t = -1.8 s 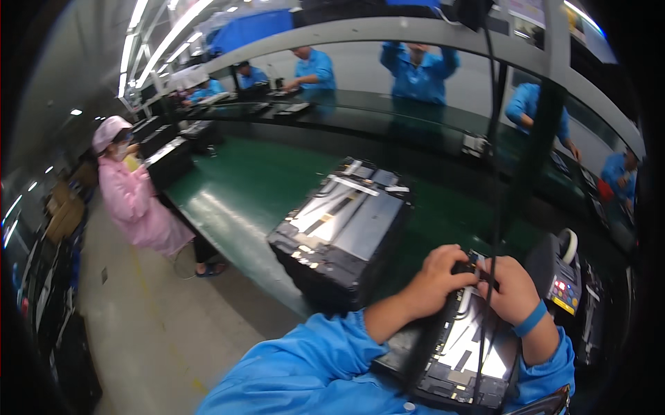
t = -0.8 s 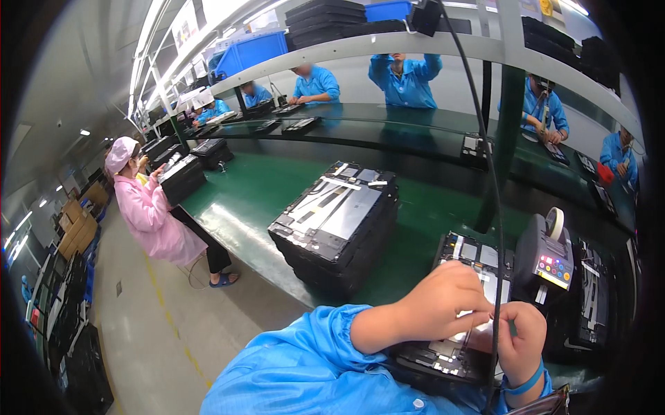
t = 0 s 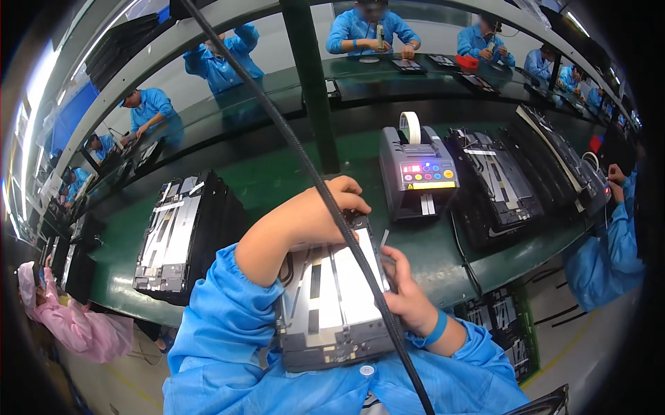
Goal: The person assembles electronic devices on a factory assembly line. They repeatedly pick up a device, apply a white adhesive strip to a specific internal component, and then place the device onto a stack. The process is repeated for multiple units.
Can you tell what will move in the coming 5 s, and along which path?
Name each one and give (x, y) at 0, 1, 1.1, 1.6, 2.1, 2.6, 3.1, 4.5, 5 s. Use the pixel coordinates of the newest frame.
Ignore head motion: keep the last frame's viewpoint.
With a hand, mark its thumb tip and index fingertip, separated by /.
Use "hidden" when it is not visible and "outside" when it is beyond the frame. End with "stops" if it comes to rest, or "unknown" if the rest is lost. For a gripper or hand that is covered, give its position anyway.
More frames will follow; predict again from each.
black tablet assembly with silver panel: (332, 293) (330, 294) (332, 295) (332, 291) (335, 290) (336, 288) (337, 290) (289, 264) (165, 227)
white adhesive strip: (384, 239) (347, 193) (349, 189) (356, 176) (363, 164) (359, 193) (356, 223) (324, 178) (195, 175)
left hand: (352, 239)/(365, 210) (341, 243)/(351, 220) (339, 242)/(349, 222) (336, 241)/(344, 218) (337, 240)/(343, 218) (340, 244)/(345, 220) (337, 234)/(342, 217) (243, 361)/(217, 257) (96, 241)/(133, 206)
right hand: (373, 299)/(382, 247) (370, 229)/(355, 202) (370, 233)/(355, 205) (374, 234)/(352, 205) (357, 213)/(363, 180) (355, 210)/(360, 179) (353, 217)/(362, 217) (346, 309)/(348, 236) (179, 245)/(214, 196)

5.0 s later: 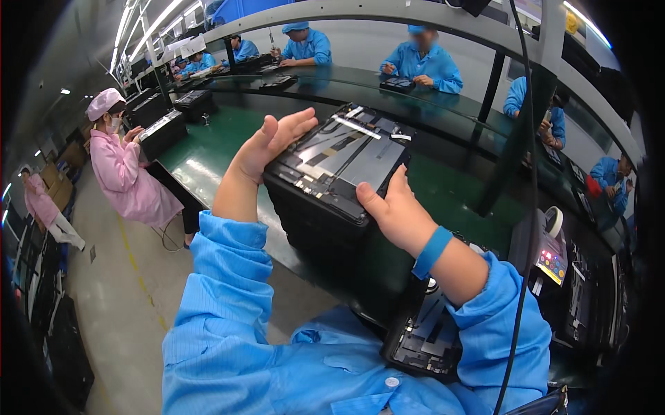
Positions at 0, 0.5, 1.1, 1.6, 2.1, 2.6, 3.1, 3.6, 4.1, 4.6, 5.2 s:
black tablet assembly with silver panel: (428, 332) (428, 332) (451, 301) (452, 295) (452, 295) (450, 306) stops
white adhesive strip: hidden hidden (536, 286) (432, 324) (482, 303) (443, 226) (445, 217) (443, 232) (446, 232) stops
left hand: (266, 114)/(316, 116) (359, 332)/(367, 304) (408, 302)/(415, 277) (446, 336)/(447, 326) (440, 306)/(451, 288) (425, 262)/(429, 254) (425, 266)/(427, 255) (424, 267)/(433, 256) (431, 276)/(433, 254) (432, 272)/(434, 255) (435, 269)/(434, 255)
right hand: (360, 185)/(401, 166) (537, 274)/(535, 261) (537, 291)/(531, 294) (455, 334)/(457, 335) (469, 320)/(481, 315) (447, 257)/(448, 236) (446, 250)/(450, 236) (451, 244)/(453, 238) (442, 254)/(445, 247) (448, 242)/(452, 250) (448, 242)/(452, 250)

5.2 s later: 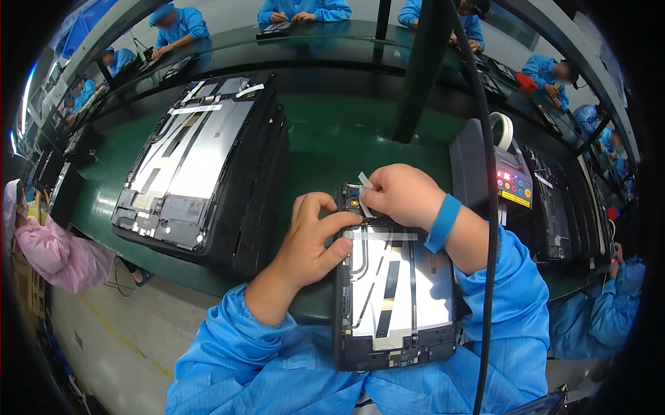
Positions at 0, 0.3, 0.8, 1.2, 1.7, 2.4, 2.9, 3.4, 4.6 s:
black tablet assembly with silver panel: (397, 280) (396, 281) (395, 280) (393, 280) (390, 284) (390, 302) (391, 280) (376, 288) (370, 292)
white adhesive strip: (365, 181) (364, 180) (360, 208) (366, 212) hidden hidden hidden hidden hidden
white adhesive strip: hidden hidden hidden hidden hidden hidden hidden (464, 214) (412, 174)
left hand: (356, 245)/(353, 218) (356, 244)/(352, 217) (359, 247)/(353, 217) (347, 242)/(358, 218) (363, 234)/(364, 220) (441, 296)/(436, 284) (446, 244)/(447, 213) (420, 240)/(423, 229) (395, 257)/(410, 224)
right hand: (366, 196)/(377, 201) (364, 198)/(377, 196) (377, 212)/(359, 211) (380, 213)/(360, 216) (388, 212)/(378, 201) (467, 277)/(467, 273) (439, 296)/(445, 238) (445, 268)/(456, 222) (408, 220)/(407, 184)

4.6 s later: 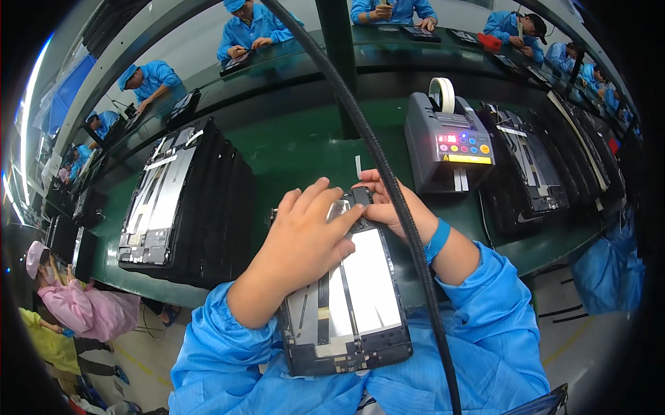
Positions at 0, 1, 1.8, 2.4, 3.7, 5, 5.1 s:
black tablet assembly with silver panel: (339, 285) (345, 289) (341, 289) (348, 282) (351, 279) (148, 194) (148, 194)
white adhesive strip: (359, 166) (359, 165) (360, 210) (376, 211) (379, 202) (189, 124) (189, 124)
left hand: (351, 247)/(358, 213) (347, 248)/(354, 214) (344, 222)/(349, 211) (357, 208)/(361, 203) (329, 255)/(346, 224) (126, 270)/(97, 249) (153, 303)/(134, 292)
right hand: (361, 210)/(359, 176) (359, 210)/(361, 178) (365, 208)/(375, 214) (368, 208)/(376, 212) (387, 199)/(406, 205) (280, 223)/(278, 165) (368, 191)/(360, 157)

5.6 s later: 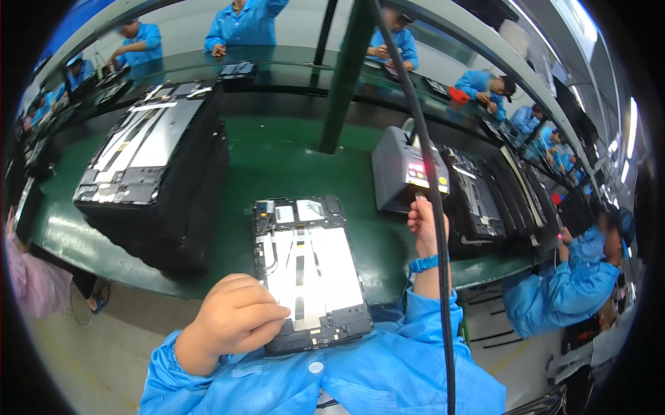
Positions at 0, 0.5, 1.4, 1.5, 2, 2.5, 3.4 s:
white adhesive strip: (420, 197) (311, 281) (257, 188) (259, 187) (274, 207) (275, 202) (273, 197)
left hand: (280, 319)/(283, 313) (301, 304)/(299, 294) (263, 255)/(261, 238) (263, 256)/(261, 238) (264, 252)/(270, 231) stops
right hand: (419, 197)/(411, 206) (317, 292)/(317, 282) (272, 218)/(260, 197) (276, 220)/(266, 198) (280, 215)/(277, 210) (278, 223)/(279, 212) (285, 218)/(276, 205)

